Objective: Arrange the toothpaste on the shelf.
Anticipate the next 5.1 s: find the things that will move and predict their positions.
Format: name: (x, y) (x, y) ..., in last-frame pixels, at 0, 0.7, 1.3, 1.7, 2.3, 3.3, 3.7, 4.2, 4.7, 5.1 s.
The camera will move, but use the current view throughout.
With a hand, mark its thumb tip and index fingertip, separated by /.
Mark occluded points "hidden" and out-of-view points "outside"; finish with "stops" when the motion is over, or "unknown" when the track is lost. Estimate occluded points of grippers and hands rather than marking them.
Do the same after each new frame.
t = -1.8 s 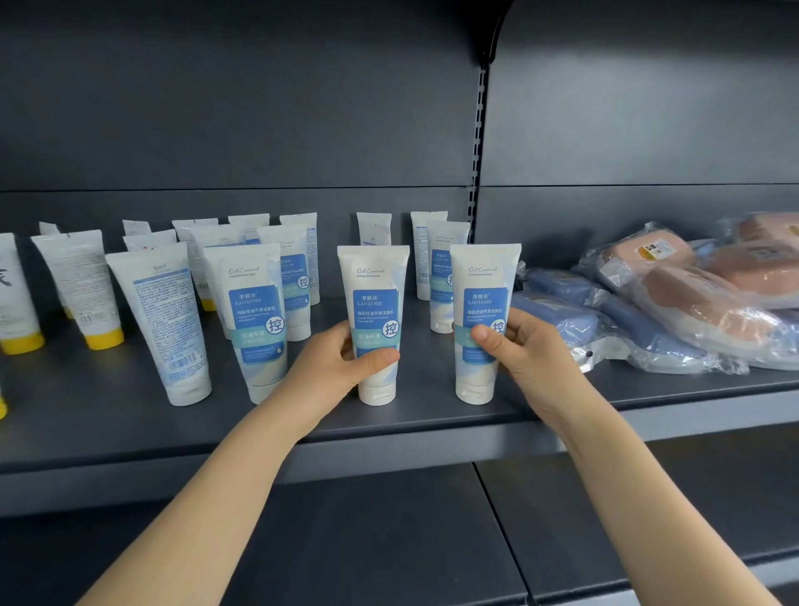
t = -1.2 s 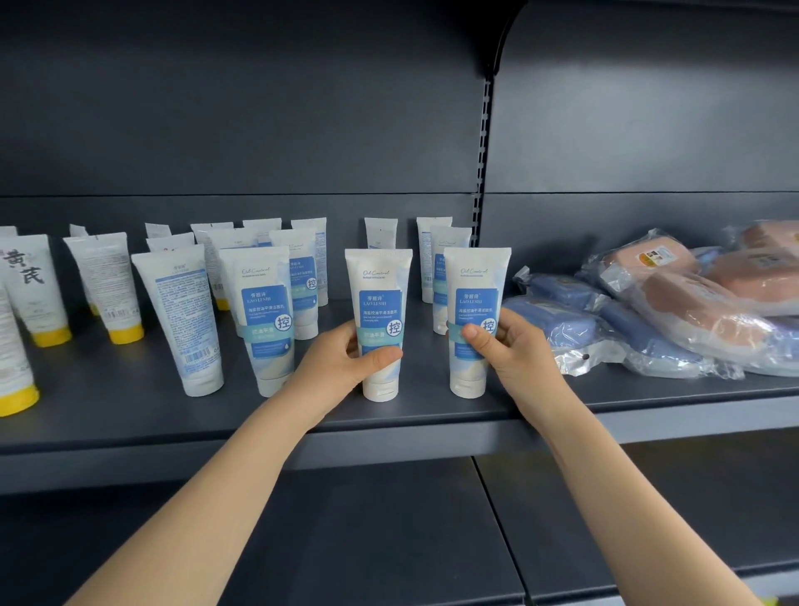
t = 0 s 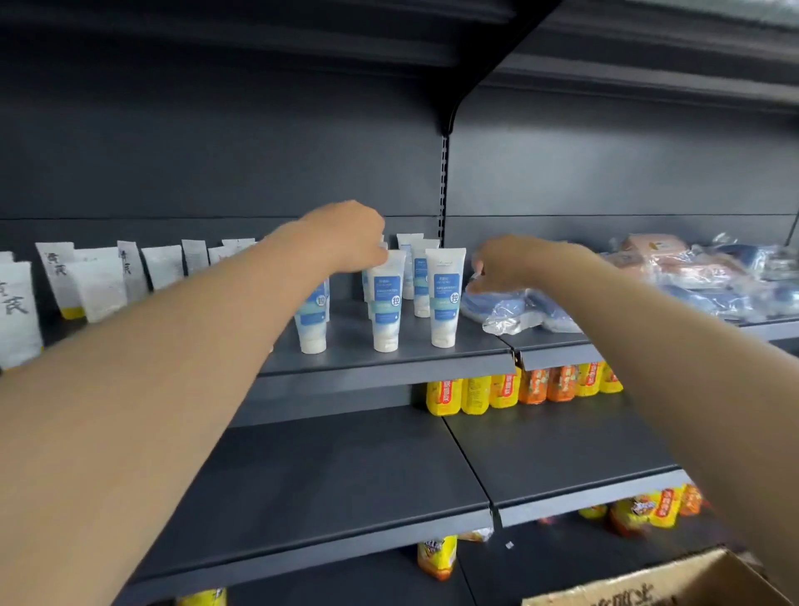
left hand: (380, 244)/(366, 243) (371, 161)/(355, 151) (371, 171)/(359, 163) (371, 187)/(361, 183) (385, 225)/(378, 224) (382, 239)/(375, 241) stops
right hand: (465, 285)/(480, 276) (452, 191)/(462, 179) (418, 196)/(422, 187) (416, 205)/(421, 196) (401, 237)/(402, 237) (404, 243)/(407, 242) (409, 234)/(401, 235) (402, 236)/(403, 238) (399, 232)/(412, 242) (407, 249)/(413, 242)

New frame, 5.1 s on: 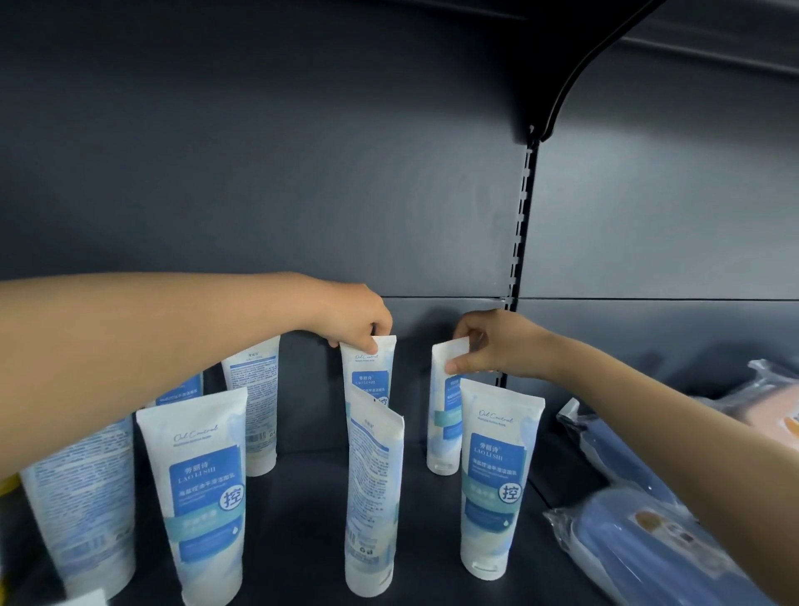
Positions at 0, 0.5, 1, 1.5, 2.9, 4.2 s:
white and blue tube: (368, 374) (364, 372) (363, 371) (362, 369) (404, 392) (404, 392)
white and blue tube: (373, 489) (373, 489) (373, 489) (373, 489) (373, 489) (380, 459)
left hand: (379, 345)/(374, 347) (371, 353)/(368, 335) (368, 348)/(362, 328) (369, 331)/(360, 321) (346, 265)/(287, 266) (411, 393)/(358, 391)
right hand: (443, 370)/(455, 352) (445, 360)/(459, 344) (445, 359)/(458, 342) (446, 349)/(457, 329) (563, 328)/(558, 282) (481, 411)/(493, 400)

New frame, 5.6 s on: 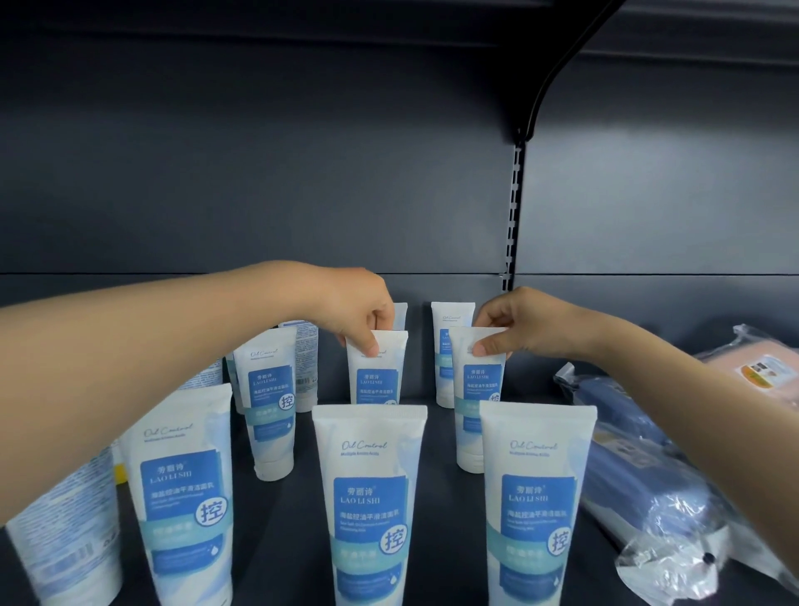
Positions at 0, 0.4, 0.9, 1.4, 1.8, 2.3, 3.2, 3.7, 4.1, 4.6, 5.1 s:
white and blue tube: (377, 377) (381, 374) (382, 374) (385, 375) (387, 373) (365, 443) stops
white and blue tube: (474, 394) (472, 394) (470, 394) (468, 395) (470, 394) (472, 396) (465, 363) stops
white and blue tube: (65, 531) (65, 531) (65, 531) (65, 531) (65, 531) (65, 531) (65, 531) (65, 531) (65, 531) (65, 531) (52, 501)
white and blue tube: (182, 502) (182, 502) (182, 502) (182, 502) (182, 502) (182, 502) (182, 502) (182, 502) (182, 502) (182, 502) (168, 514)
left hand: (382, 350)/(382, 344) (383, 349)/(383, 343) (383, 347)/(386, 344) (386, 347)/(389, 341) (388, 350)/(391, 344) (384, 311)/(368, 319) outside unknown
right hand: (468, 353)/(472, 347) (466, 351)/(470, 347) (464, 350)/(466, 345) (461, 352)/(464, 346) (465, 351)/(466, 349) (468, 333)/(466, 328) (285, 247)/(329, 199) unknown

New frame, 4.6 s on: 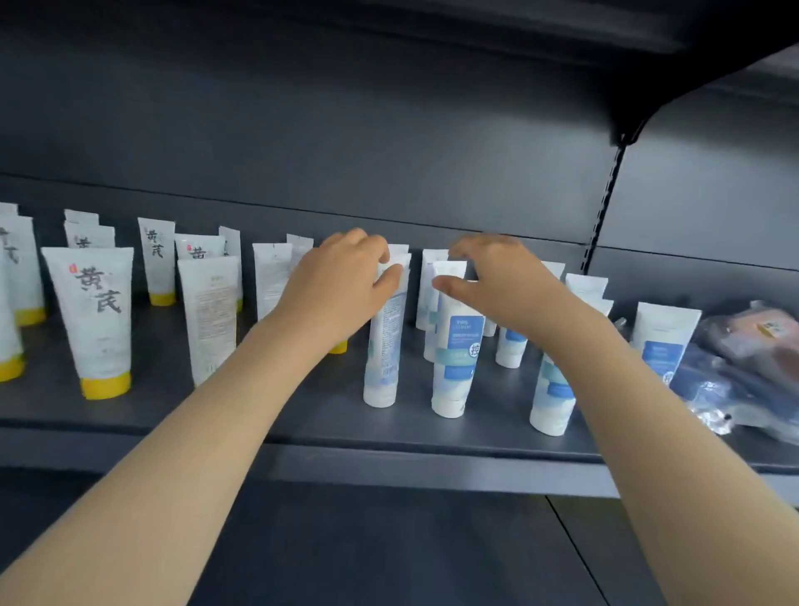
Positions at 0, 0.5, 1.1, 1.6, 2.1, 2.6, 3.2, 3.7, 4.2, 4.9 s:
white and blue tube: (386, 332) (384, 338) (388, 344) (386, 349) (376, 348) (380, 349) (378, 355) (371, 354) (367, 351) (356, 344)
white and blue tube: (457, 350) (457, 349) (455, 351) (455, 353) (455, 352) (465, 361) (466, 365) (456, 365) (452, 362) (448, 355)
left hand: (396, 254)/(383, 250) (400, 271)/(398, 279) (408, 277)/(407, 289) (403, 277)/(419, 293) (395, 296)/(397, 289) (397, 292)/(401, 289) (396, 292)/(397, 293) (391, 297)/(401, 296) (399, 268)/(397, 267) (414, 118)/(385, 121)
right hand: (430, 272)/(445, 250) (433, 290)/(464, 296) (433, 290)/(448, 297) (438, 289)/(442, 290) (448, 307)/(446, 295) (458, 315)/(461, 305) (459, 316)/(462, 308) (461, 316)/(453, 296) (470, 298)/(467, 285) (533, 181)/(548, 164)

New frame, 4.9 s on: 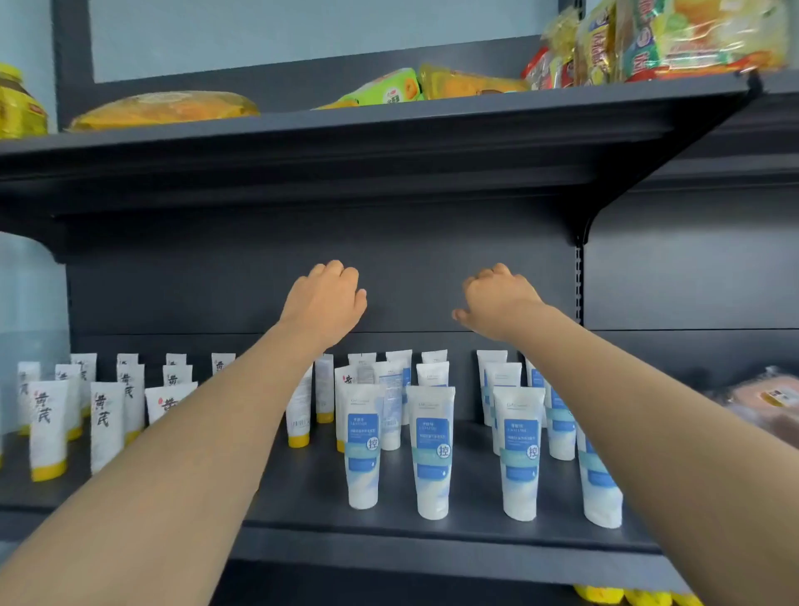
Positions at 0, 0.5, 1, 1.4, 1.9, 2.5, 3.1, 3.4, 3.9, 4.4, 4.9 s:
left hand: (359, 280)/(346, 282) (376, 272)/(367, 275) (392, 289)/(386, 293) (397, 321)/(388, 324) (406, 351)/(399, 351) (402, 353)/(399, 353) stops
right hand: (453, 304)/(471, 288) (453, 303)/(465, 291) (446, 324)/(459, 317) (440, 350)/(438, 342) (430, 354)/(431, 351) (435, 356)/(442, 357) (442, 355)/(441, 356) (442, 362)/(437, 355) (432, 358)/(445, 354) (437, 358)/(441, 355) (433, 356)/(437, 352)

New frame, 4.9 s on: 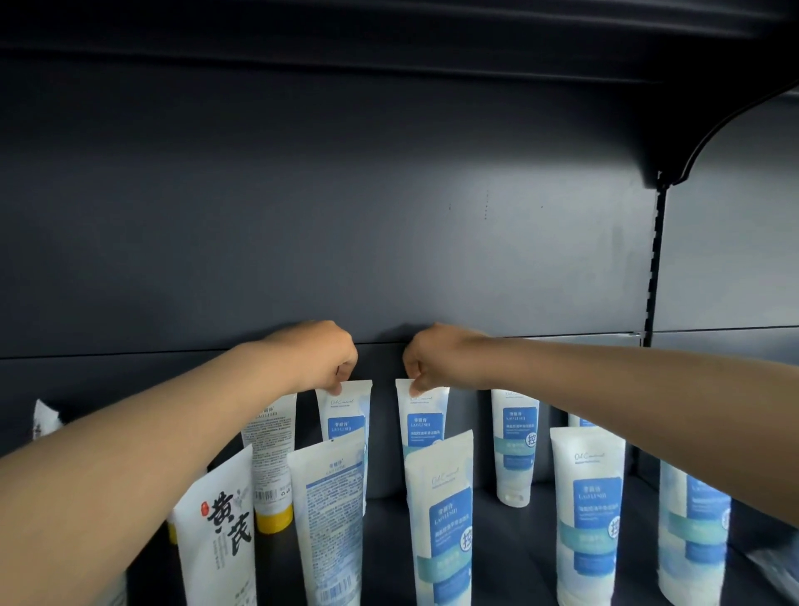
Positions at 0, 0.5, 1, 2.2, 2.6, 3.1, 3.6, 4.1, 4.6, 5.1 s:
white and blue tube: (423, 416) (423, 417) (416, 443) stops
white and blue tube: (330, 517) (330, 517) (330, 517) (330, 517) (330, 517) (328, 505) (348, 536) (353, 548) (346, 541) (331, 520)
white and blue tube: (442, 520) (442, 520) (442, 520) (442, 520) (442, 520) (441, 544) (455, 533) (456, 536) (453, 543) (454, 544)
left hand: (342, 385)/(342, 378) (339, 386)/(338, 378) (311, 296)/(302, 300) (264, 350)/(241, 329) (319, 408)/(313, 417) (342, 438)/(334, 436) (354, 451)/(352, 458) (373, 450)/(364, 453) (353, 480)/(348, 467) (334, 474)/(342, 462)
right hand: (407, 387)/(412, 378) (400, 387)/(420, 379) (395, 294)/(425, 288) (437, 441)/(460, 374) (450, 438)/(459, 396) (416, 477)/(430, 447) (431, 481)/(451, 444) (430, 488)/(451, 454) (432, 487)/(440, 471) (436, 491)/(438, 475)

